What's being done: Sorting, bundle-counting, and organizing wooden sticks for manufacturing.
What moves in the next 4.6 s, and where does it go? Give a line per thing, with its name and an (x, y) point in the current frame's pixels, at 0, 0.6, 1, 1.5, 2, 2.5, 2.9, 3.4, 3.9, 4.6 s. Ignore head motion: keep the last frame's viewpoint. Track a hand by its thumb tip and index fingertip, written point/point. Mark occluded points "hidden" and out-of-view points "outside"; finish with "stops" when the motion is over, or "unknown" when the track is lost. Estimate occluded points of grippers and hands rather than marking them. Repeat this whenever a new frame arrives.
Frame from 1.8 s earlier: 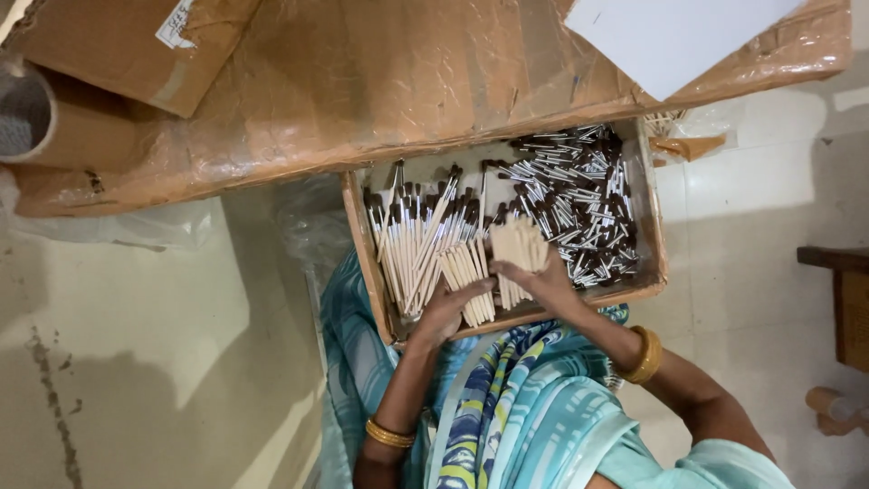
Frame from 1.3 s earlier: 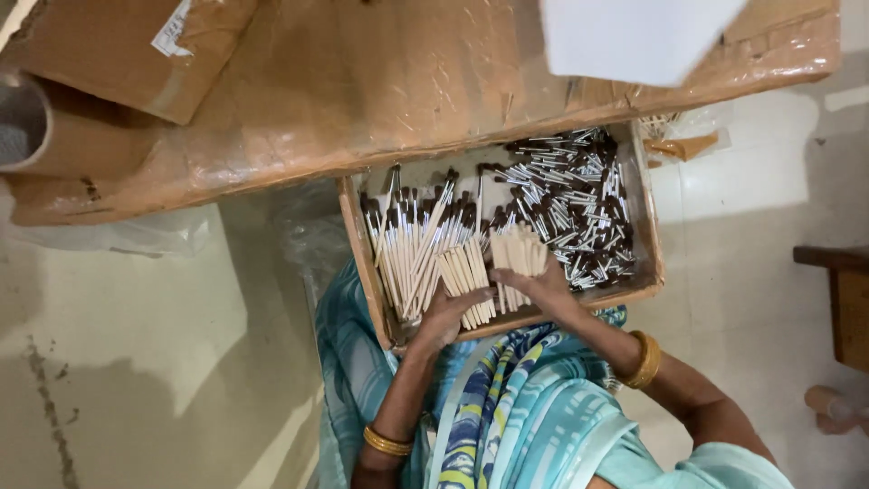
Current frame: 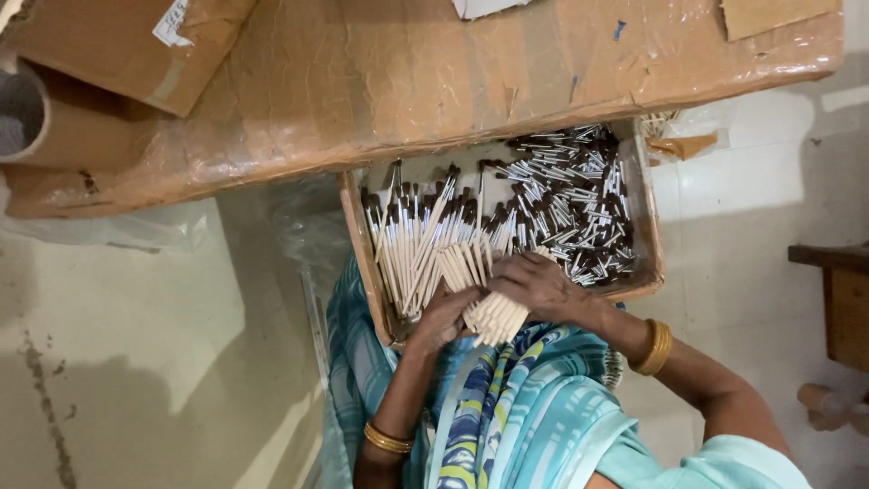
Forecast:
large bundle of wooden sticks: (506, 306) (515, 253) (547, 256) (535, 267) (543, 261) (512, 265) (510, 260) (500, 311) (511, 262) (507, 255)
left hand: (483, 290)/(494, 276) (494, 292)/(487, 256) (477, 293)/(484, 256) (481, 294)/(488, 257) (491, 294)/(493, 255) (494, 294)/(484, 267) (490, 294)/(480, 260) (482, 297)/(492, 261) (486, 290)/(485, 258) (485, 288)/(478, 257)
right hand: (503, 300)/(496, 280) (496, 270)/(508, 244) (530, 281)/(537, 253) (508, 286)/(512, 255) (527, 254)/(513, 262) (492, 280)/(498, 255) (490, 279)/(492, 254) (495, 306)/(489, 280) (490, 279)/(506, 243) (490, 277)/(500, 240)

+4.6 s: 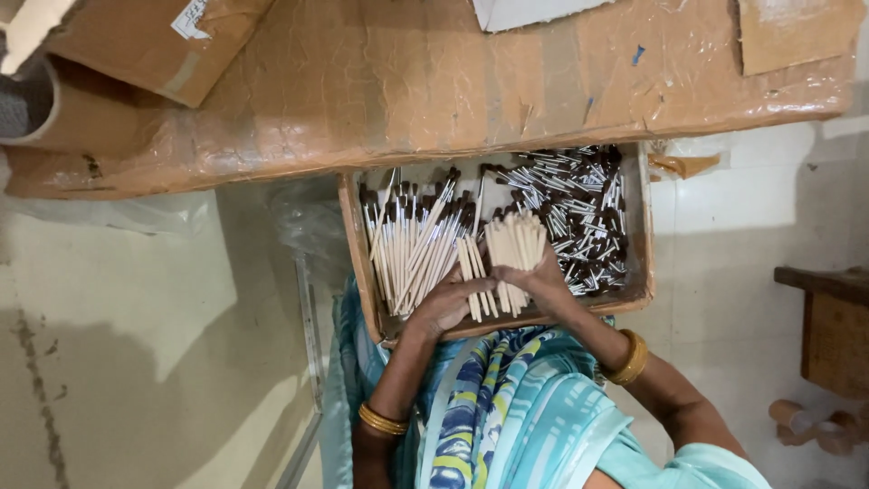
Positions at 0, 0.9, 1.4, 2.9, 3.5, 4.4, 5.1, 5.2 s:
large bundle of wooden sticks: (515, 253) (526, 277) (732, 95) (624, 106) (624, 132) (732, 58) outside outside
small bunch of wooden sticks: (475, 277) (464, 251) hidden hidden hidden hidden hidden hidden
white cardboard box: (532, 12) (532, 12) (532, 12) (532, 12) (532, 12) outside outside outside
left hand: (490, 284)/(484, 252) (501, 250)/(519, 217) (675, 251)/(651, 175) (698, 153)/(687, 24) (662, 83)/outside (557, 47)/outside outside outside
right hand: (496, 274)/(508, 237) (510, 299)/(522, 237) (600, 105)/(641, 52) (600, 138)/(562, 81) (587, 195)/(639, 122) (690, 35)/(723, 20) outside outside

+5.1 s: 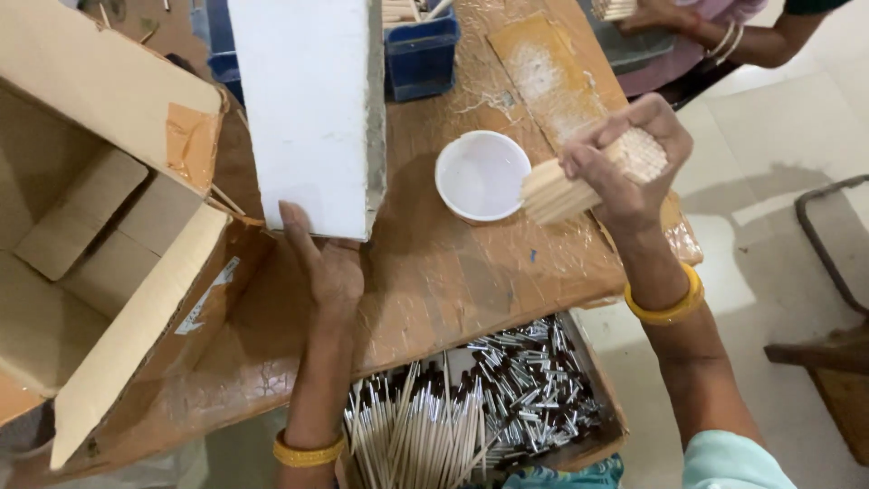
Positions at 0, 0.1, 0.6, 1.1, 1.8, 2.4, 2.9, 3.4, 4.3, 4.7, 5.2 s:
large bundle of wooden sticks: (593, 175) (562, 160) (500, 150) (494, 151) (623, 87) (668, 152) (544, 388) (475, 438) (436, 400) (440, 411) (475, 412)
white cardboard box: (307, 109) (305, 114) (297, 115) (315, 114) (451, 123) (478, 157) (447, 257) stops
left hand: (285, 221)/(288, 202) (277, 222)/(285, 199) (268, 228)/(283, 201) (278, 228)/(292, 206) (400, 215)/(344, 168) (445, 244)/(398, 177) (508, 386)/(548, 383) (498, 439)/(502, 422) (462, 409)/(454, 385) (471, 429)/(460, 400) (481, 428)/(467, 399)
right hand: (583, 144)/(602, 144) (547, 129)/(565, 124) (468, 133)/(482, 124) (457, 138)/(474, 129) (612, 43)/(634, 37) (655, 116)/(673, 110) (533, 459)/(535, 448) outside/(505, 453) (513, 313)/(498, 301) (489, 343)/(481, 348) (489, 360)/(487, 366)

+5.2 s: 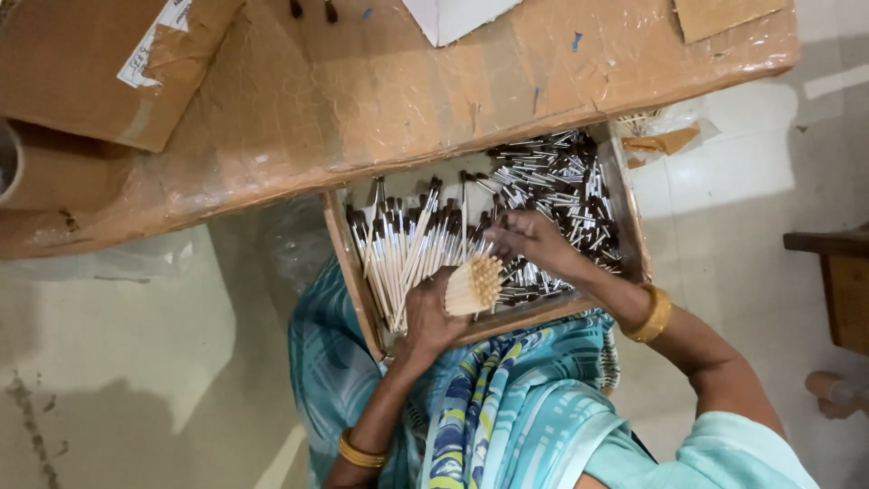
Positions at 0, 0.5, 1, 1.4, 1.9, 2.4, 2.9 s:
large bundle of wooden sticks: (470, 288) (410, 281) (458, 268) (449, 268) (412, 271) (412, 282) (398, 276)
small bunch of wooden sticks: hidden hidden hidden (488, 258) (423, 125) (390, 83) (402, 87)
left hand: (474, 303)/(463, 275) (445, 291)/(425, 263) (482, 282)/(470, 251) (473, 274)/(458, 253) (439, 272)/(432, 261) (440, 288)/(433, 280) (426, 279)/(415, 265)
right hand: (492, 236)/(489, 243) (493, 208)/(486, 197) (472, 263)/(465, 258) (474, 262)/(469, 271) (422, 144)/(398, 99) (363, 137)/(363, 38) (490, 186)/(471, 172)

